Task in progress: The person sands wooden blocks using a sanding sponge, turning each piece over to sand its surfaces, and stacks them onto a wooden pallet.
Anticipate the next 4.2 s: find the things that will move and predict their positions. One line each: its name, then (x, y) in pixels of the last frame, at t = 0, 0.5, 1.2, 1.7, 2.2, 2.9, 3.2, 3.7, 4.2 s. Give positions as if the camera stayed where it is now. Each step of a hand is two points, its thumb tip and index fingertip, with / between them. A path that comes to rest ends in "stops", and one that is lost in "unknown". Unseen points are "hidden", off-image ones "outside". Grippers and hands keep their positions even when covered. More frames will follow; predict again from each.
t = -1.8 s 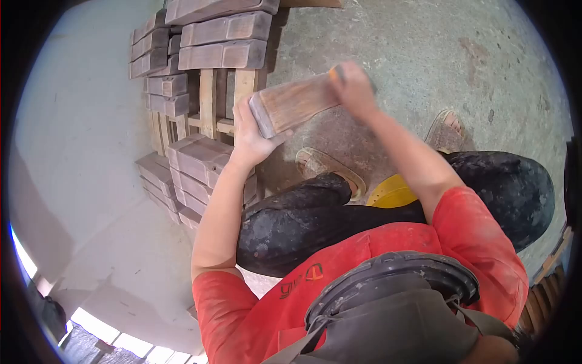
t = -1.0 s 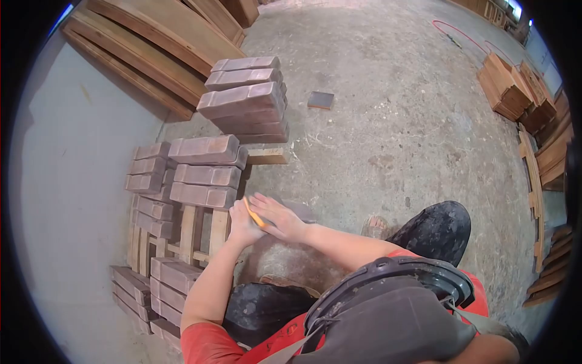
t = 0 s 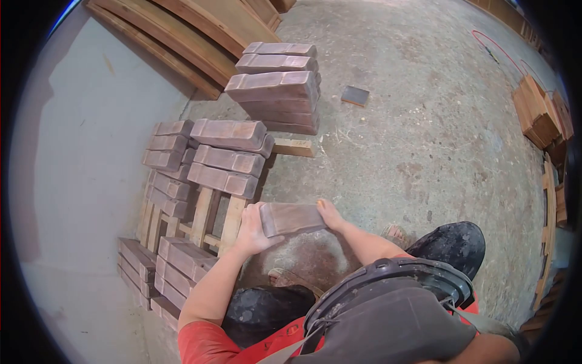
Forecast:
orange and gray sanding sponge: (320, 204) (307, 203) (259, 200) (267, 208) (317, 232) (336, 185) (266, 155) (201, 154) (305, 137)
shaped brown wooden block: (293, 218) (283, 204) (282, 209) (285, 208) (302, 204) (326, 180) (265, 160) (212, 159) (221, 155)
left hand: (280, 239)/(264, 205) (283, 223)/(257, 185) (268, 225)/(246, 197) (276, 229)/(249, 197) (298, 227)/(274, 200) (285, 248)/(281, 221) (284, 252)/(283, 229) (266, 241)/(268, 224) (176, 162)/(165, 154)
right hand: (316, 205)/(317, 199) (301, 211)/(305, 194) (259, 214)/(260, 191) (263, 231)/(267, 199) (321, 209)/(319, 211) (315, 196)/(319, 188) (262, 178)/(266, 140) (210, 159)/(195, 143) (321, 143)/(303, 130)

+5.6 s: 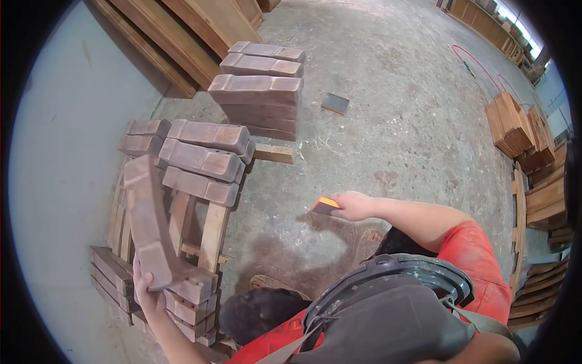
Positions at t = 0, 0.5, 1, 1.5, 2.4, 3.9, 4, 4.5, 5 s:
orange and gray sanding sponge: (326, 206) (314, 252) (312, 246) (300, 213) (296, 205) (299, 218) (285, 217) (309, 214) (304, 219)
shaped brown wooden block: (149, 221) (321, 240) (300, 220) (286, 198) (286, 218) (285, 229) (280, 229) (277, 228) (295, 227)
left hand: (148, 276)/(143, 246) (305, 276)/(307, 234) (293, 244)/(285, 202) (294, 217)/(275, 183) (292, 235)/(285, 203) (287, 241)/(266, 214) (279, 235)/(256, 214) (268, 246)/(238, 209) (300, 249)/(284, 209)
right hand: (335, 215)/(325, 205) (320, 223)/(299, 228) (307, 221)/(297, 232) (298, 231)/(300, 205) (297, 222)/(300, 197) (291, 225)/(291, 208) (281, 229)/(281, 210) (303, 217)/(310, 207) (300, 215)/(294, 211)

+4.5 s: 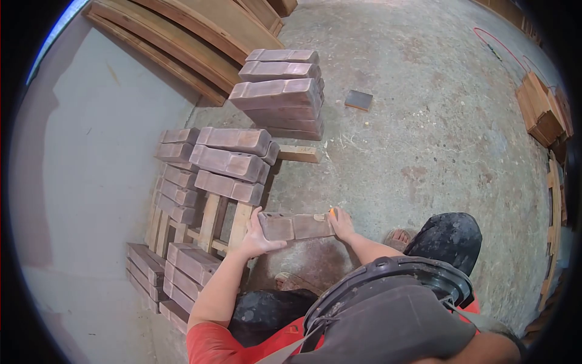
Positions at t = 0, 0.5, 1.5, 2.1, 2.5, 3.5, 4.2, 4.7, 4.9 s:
orange and gray sanding sponge: (333, 213) (325, 218) (302, 232) (295, 220) (332, 212) (342, 217) (312, 231) (339, 232) (348, 236)
shaped brown wooden block: (296, 226) (311, 224) (301, 219) (288, 229) (305, 232) (306, 221) (307, 231) (302, 237) (311, 235)
left hand: (282, 242)/(257, 207) (311, 245)/(294, 206) (294, 223)/(266, 202) (286, 243)/(260, 216) (298, 247)/(277, 210) (293, 240)/(272, 205) (297, 247)/(278, 218) (285, 257)/(272, 228) (292, 257)/(278, 226)
right hand: (327, 215)/(334, 205) (319, 213)/(315, 210) (304, 247)/(297, 229) (297, 231)/(292, 217) (321, 221)/(326, 215) (335, 204)/(339, 204) (307, 251)/(316, 217) (342, 247)/(338, 222) (341, 245)/(348, 220)

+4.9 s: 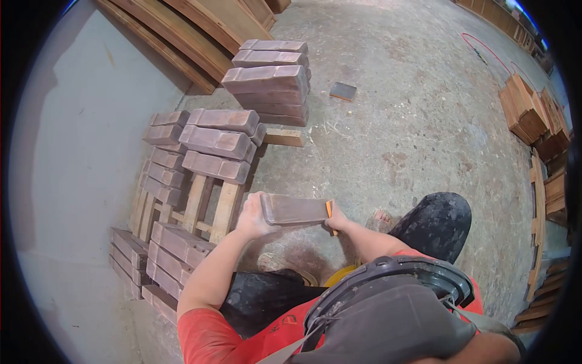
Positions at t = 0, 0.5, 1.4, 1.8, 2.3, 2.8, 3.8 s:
orange and gray sanding sponge: (331, 216) (302, 204) (310, 199) (290, 198) (280, 201) (299, 187) (284, 199)
shaped brown wooden block: (296, 210) (285, 204) (290, 202) (294, 196) (292, 201) (286, 194) (286, 197)
left hand: (278, 227)/(265, 195) (283, 221)/(267, 186) (277, 219)/(259, 192) (280, 214)/(267, 175) (279, 221)/(264, 184) (276, 204)/(257, 189) (279, 217)/(261, 183)
right hand: (325, 224)/(331, 201) (296, 223)/(301, 190) (310, 215)/(312, 189) (289, 210)/(287, 188) (283, 220)/(272, 200) (294, 195)/(299, 178) (281, 217)/(276, 200)

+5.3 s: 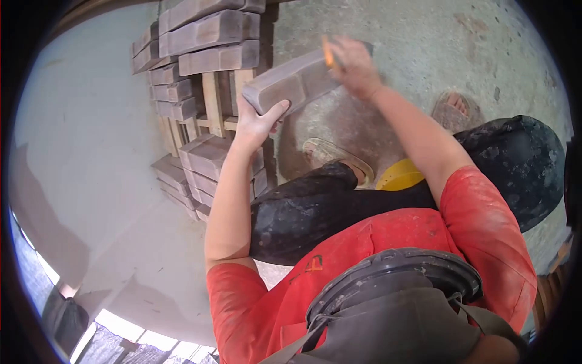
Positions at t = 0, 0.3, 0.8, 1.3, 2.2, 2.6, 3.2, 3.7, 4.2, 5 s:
orange and gray sanding sponge: (331, 55) (276, 86) (220, 84) (169, 88) (198, 85) (262, 92) (362, 62) (307, 60) (293, 95) (325, 72)
shaped brown wooden block: (300, 80) (310, 73) (354, 77) (221, 69) (200, 60) stops
shaped brown wooden block: (176, 109) (176, 109) (176, 109) (176, 109) (170, 114) (159, 144) (259, 107) (301, 81) (298, 93) (302, 94)
left hand: (286, 105)/(259, 95) (264, 83)/(254, 77) (330, 141)/(308, 103) (174, 122)/(171, 121) (172, 116)/(179, 112) (158, 161)/(163, 149) (208, 140)/(210, 124) (321, 103)/(285, 48) (308, 85)/(279, 56) (296, 120)/(263, 84)
right hand: (330, 70)/(327, 43) (282, 118)/(276, 75) (346, 61)/(334, 68) (200, 108)/(157, 77) (207, 87)/(201, 89) (280, 95)/(265, 89) (360, 79)/(366, 56) (312, 85)/(310, 53) (304, 96)/(279, 73) (323, 82)/(323, 62)

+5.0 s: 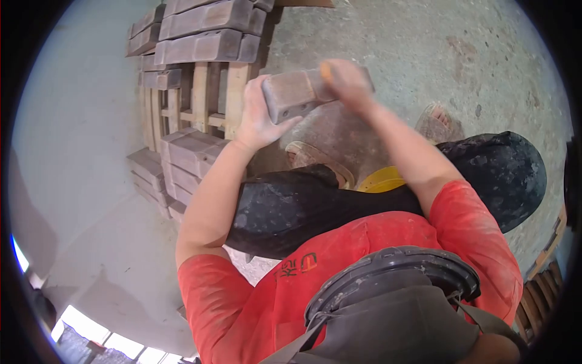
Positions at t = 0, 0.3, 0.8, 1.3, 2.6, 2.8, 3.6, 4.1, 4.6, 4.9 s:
orange and gray sanding sponge: (328, 75) (292, 79) (303, 79) (365, 65) (346, 61) (286, 67) (286, 71) (368, 75) (326, 80) (328, 72)
shaped brown wooden block: (309, 91) (317, 77) (312, 77) (310, 80) (320, 67) (324, 61) (315, 76) (317, 80) (321, 76) (322, 76)
left hand: (297, 117)/(271, 76) (304, 106)/(270, 68) (290, 99)/(261, 73) (298, 106)/(253, 57) (300, 77)/(258, 36) (288, 87)/(258, 45) (294, 93)/(267, 50) (296, 106)/(268, 67) (297, 106)/(270, 68) (294, 109)/(268, 72)
right hand: (324, 84)/(327, 65) (295, 86)/(298, 68) (303, 90)/(299, 67) (356, 62)/(365, 70) (330, 78)/(336, 49) (283, 90)/(286, 51) (281, 97)/(285, 53) (355, 87)/(352, 65) (340, 88)/(334, 67) (335, 96)/(333, 74)

